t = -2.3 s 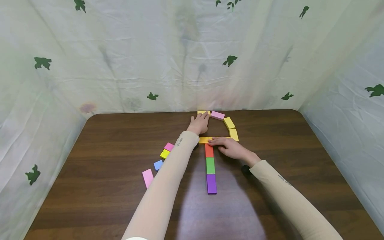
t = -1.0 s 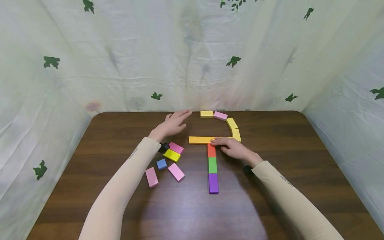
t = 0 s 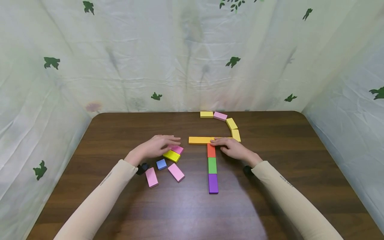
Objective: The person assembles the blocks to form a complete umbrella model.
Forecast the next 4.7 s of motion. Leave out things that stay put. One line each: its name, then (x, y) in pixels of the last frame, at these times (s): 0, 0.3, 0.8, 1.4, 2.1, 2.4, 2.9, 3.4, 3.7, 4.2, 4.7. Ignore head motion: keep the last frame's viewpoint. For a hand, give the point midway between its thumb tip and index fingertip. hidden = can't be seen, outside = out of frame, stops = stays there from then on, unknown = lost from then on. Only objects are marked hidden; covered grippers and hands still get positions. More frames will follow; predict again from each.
hot pink block: (176, 149) (176, 148) (176, 147) (174, 144) (175, 141) (177, 137) (181, 132) (186, 126) (189, 123) (193, 120) (192, 120)
left hand: (170, 146) (168, 149) (169, 148) (168, 146) (170, 142) (172, 138) (176, 133) (181, 127) (184, 123) (188, 121) (188, 121)

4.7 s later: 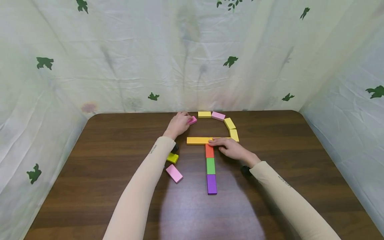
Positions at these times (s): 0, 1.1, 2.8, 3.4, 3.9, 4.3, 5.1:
left hand: (185, 122) (188, 122) (186, 123) (176, 126) (170, 144) (166, 158) (166, 156)

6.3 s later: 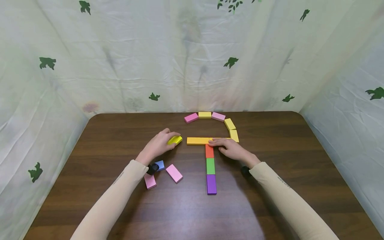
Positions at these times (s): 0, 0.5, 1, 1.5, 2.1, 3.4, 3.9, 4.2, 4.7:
bright yellow block: (175, 141) (179, 135) (181, 136) (182, 136) (184, 135) stops
left hand: (172, 140) (176, 134) (178, 133) (179, 136) (182, 135) (181, 126) (180, 129) (179, 129) (183, 126)

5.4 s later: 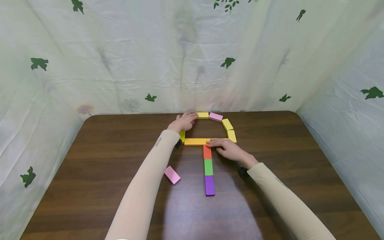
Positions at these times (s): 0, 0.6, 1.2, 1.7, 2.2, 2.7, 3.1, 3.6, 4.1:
left hand: (191, 118) (190, 121) (195, 119) (203, 121) (204, 122) (202, 122) (202, 122) (202, 122) (198, 121)

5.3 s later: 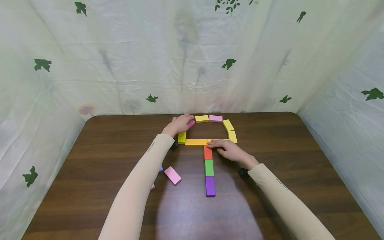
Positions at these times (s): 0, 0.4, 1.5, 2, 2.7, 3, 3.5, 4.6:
light pink block: (173, 175) (173, 175) (173, 175) (173, 175) (173, 175) (173, 177) (174, 180) (191, 200)
left hand: (188, 120) (186, 125) (175, 136) (174, 139) (168, 167) (168, 176) (170, 179) (187, 199)

